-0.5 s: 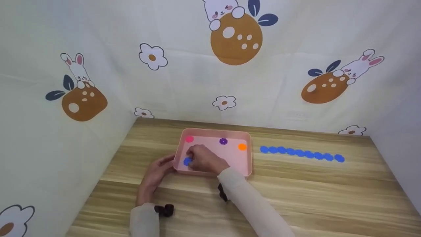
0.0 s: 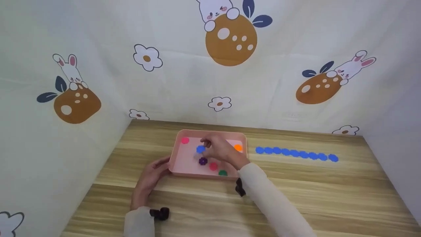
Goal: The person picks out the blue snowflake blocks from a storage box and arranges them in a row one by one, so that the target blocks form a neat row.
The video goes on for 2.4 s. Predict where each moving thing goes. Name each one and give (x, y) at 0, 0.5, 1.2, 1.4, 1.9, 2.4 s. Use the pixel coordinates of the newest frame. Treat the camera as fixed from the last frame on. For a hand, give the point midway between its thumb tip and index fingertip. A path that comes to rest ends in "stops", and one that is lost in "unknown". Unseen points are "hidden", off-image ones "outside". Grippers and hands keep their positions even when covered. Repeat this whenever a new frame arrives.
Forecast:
blue snowflake block: (201, 149) (234, 142) (300, 141) (314, 143) (337, 153) hidden
right hand: (197, 151) (232, 143) (299, 141) (313, 144) (339, 154) unknown

